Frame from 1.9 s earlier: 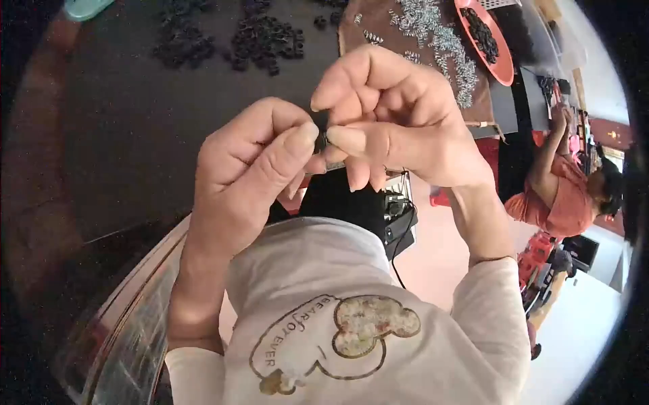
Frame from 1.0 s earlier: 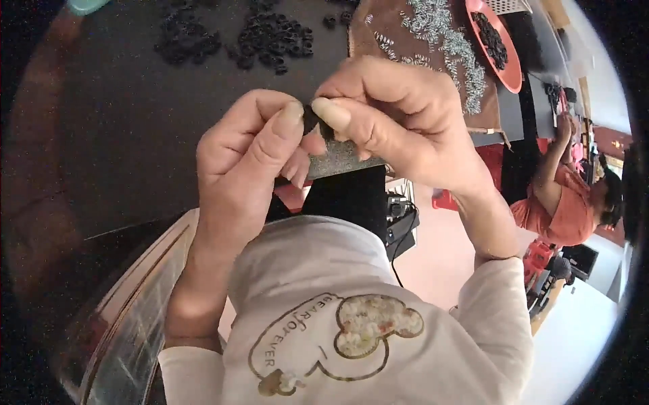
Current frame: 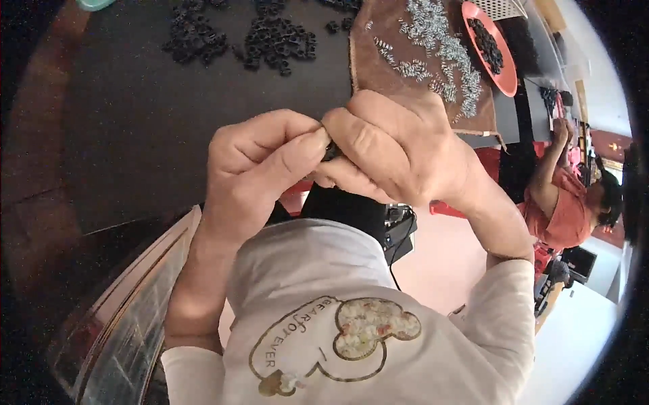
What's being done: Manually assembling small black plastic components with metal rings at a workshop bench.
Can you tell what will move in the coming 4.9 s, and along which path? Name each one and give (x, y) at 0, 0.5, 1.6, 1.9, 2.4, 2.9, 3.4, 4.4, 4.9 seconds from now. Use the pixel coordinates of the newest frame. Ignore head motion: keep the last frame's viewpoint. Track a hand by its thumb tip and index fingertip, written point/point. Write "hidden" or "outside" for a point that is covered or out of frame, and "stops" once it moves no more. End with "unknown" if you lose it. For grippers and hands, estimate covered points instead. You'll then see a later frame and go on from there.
small black plastic clip assembly: (332, 151) (497, 46) hidden hidden hidden hidden hidden hidden hidden
round black plastic piece: hidden hidden hidden hidden hidden (308, 43) (298, 88) (304, 113) (306, 116)
left hand: (314, 131)/(329, 148) (321, 142)/(339, 147) (348, 151)/(320, 166) (341, 149)/(318, 172) (344, 144)/(322, 165) (309, 118)/(317, 122) (289, 106)/(305, 99) (291, 114)/(313, 108) (285, 108)/(310, 114)
right hand: (332, 168)/(345, 134) (480, 60)/(495, 47) (278, 7)/outside (302, 16)/outside (275, 17)/(265, 3) (319, 58)/(312, 21) (329, 121)/(306, 78) (358, 127)/(345, 97) (340, 147)/(333, 112)

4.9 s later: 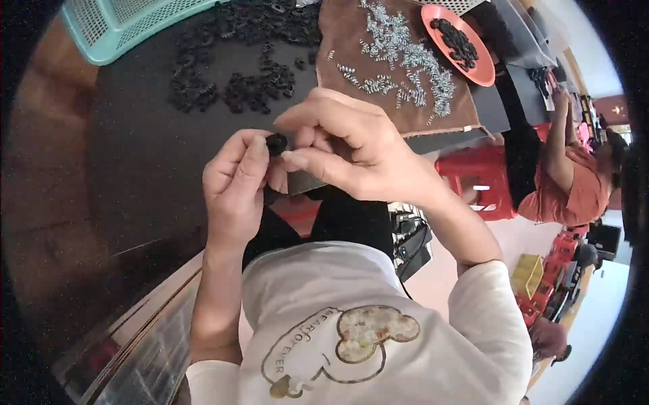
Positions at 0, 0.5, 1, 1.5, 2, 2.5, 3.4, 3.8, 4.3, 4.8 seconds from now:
round black plastic piece: (276, 144) (287, 149) (289, 150) (290, 150) (286, 141) (283, 139) (284, 148) (291, 151) (287, 150) (284, 150)
small metal spring: hidden hidden hidden hidden (367, 57) (287, 129) hidden hidden hidden hidden
left hand: (258, 140)/(280, 142) (270, 150)/(288, 149) (275, 153)/(290, 153) (276, 152)/(290, 152) (273, 145)/(289, 143) (263, 142)/(284, 140) (268, 148)/(286, 153) (275, 154)/(287, 162) (275, 154)/(288, 161) (270, 155)/(285, 157)
right hand: (301, 163)/(291, 137) (325, 131)/(323, 117) (364, 69)/(348, 56) (380, 65)/(380, 49) (376, 67)/(380, 66) (297, 125)/(299, 128) (305, 72)/(301, 61) (276, 54)/(266, 45) (236, 58)/(240, 46) (227, 59)/(227, 51)

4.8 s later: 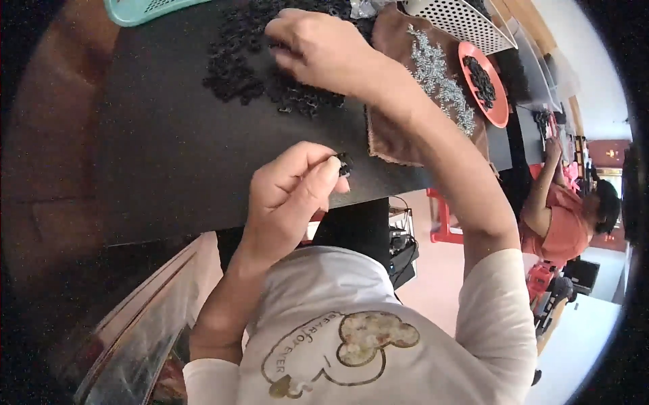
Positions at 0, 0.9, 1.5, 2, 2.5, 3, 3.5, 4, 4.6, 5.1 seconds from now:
round black plastic piece: (343, 164) (327, 154) (332, 155) (331, 159) (328, 154) (337, 159) (338, 163) (345, 169) (349, 170) (341, 154)
small black plastic clip piece: hidden (367, 133) (360, 139) (363, 138) (364, 143) (362, 157) (354, 156) (347, 153) (349, 154) (350, 147)
left hand: (331, 167)/(340, 170) (311, 154)/(329, 157) (315, 154)/(333, 159) (315, 154)/(331, 161) (316, 153)/(332, 159) (319, 155)/(337, 163) (316, 156)/(334, 163) (329, 161)/(338, 171) (341, 169)/(341, 168) (332, 156)/(340, 159)
right hand: (281, 54)/(282, 45) (376, 138)/(365, 128) (367, 140)/(363, 135) (369, 137)/(359, 131) (376, 145)/(366, 137) (375, 163)/(371, 156) (368, 165)/(357, 141) (364, 162)/(352, 145) (369, 165)/(352, 151) (366, 151)/(368, 151)

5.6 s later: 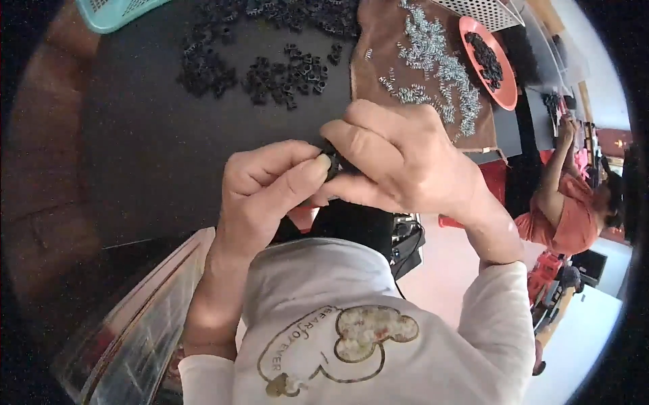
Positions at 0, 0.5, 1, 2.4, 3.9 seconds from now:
round black plastic piece: (332, 166) (340, 177) (490, 71) hidden hidden
small black plastic clip piece: (331, 151) (340, 167) hidden hidden hidden
left hand: (314, 161)/(325, 176) (325, 166)/(336, 181) (306, 161)/(328, 173) (349, 160)/(349, 173) (292, 157)/(308, 149)
right hand: (331, 191)/(342, 143) (343, 188)/(354, 151) (495, 70)/(494, 62) (281, 40)/(272, 31) (338, 191)/(323, 149)

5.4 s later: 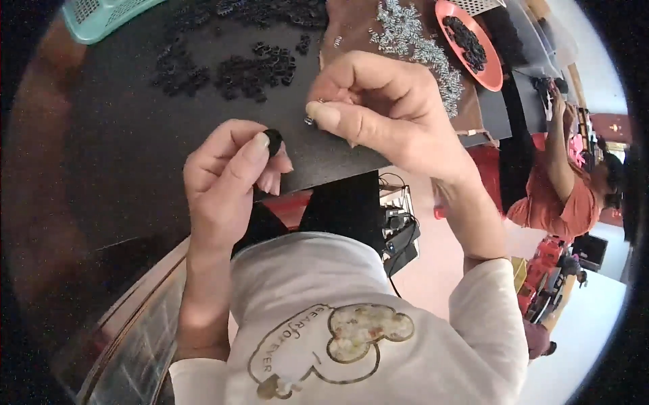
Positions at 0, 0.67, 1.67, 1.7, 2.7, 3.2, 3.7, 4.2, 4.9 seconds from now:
round black plastic piece: (272, 141) (277, 137) (290, 146) (291, 147) (286, 141) (266, 127) (263, 129) (268, 128) (275, 140)
small metal spring: (309, 120) (277, 134) hidden hidden hidden hidden hidden hidden hidden
small black plastic clip piece: hidden hidden hidden hidden (304, 36) (288, 48) (278, 122) (274, 118) (278, 129)
left hand: (253, 140)/(273, 142) (254, 134)/(273, 138) (270, 147)/(287, 153) (271, 147)/(287, 154) (269, 143)/(286, 151) (249, 130)/(274, 140) (239, 127)/(268, 132) (241, 125)/(272, 123) (256, 138)/(276, 130)
right hand: (326, 113)/(332, 111) (288, 158)/(274, 122) (329, 35)/(319, 22) (329, 37)/(318, 23) (316, 41)/(312, 29) (308, 58)/(306, 41) (290, 116)/(290, 113) (287, 117)/(286, 110) (289, 141)/(276, 120)

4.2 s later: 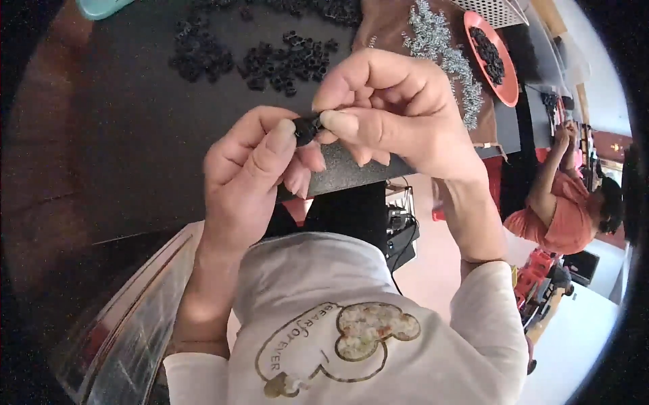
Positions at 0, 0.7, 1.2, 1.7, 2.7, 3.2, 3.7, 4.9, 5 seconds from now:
round black plastic piece: (303, 131) (312, 145) (306, 142) (324, 148) (325, 166) (409, 112) (498, 72) hidden hidden
small black plastic clip piece: (316, 122) (316, 133) (306, 124) (325, 127) (329, 152) hidden hidden hidden hidden
left hand: (274, 125)/(306, 125) (291, 141)/(310, 132) (290, 144)/(306, 132) (303, 141)/(320, 164) (309, 154)/(326, 173) (308, 150)/(331, 170) (308, 147)/(330, 164) (324, 153)/(337, 176) (323, 154)/(338, 174)
right hand: (332, 123)/(329, 115) (331, 149)/(318, 124) (323, 144)/(304, 118) (324, 181)/(321, 120) (331, 186)/(354, 154) (385, 148)/(405, 114) (502, 69)/(499, 61) (249, 1)/outside (256, 5)/outside

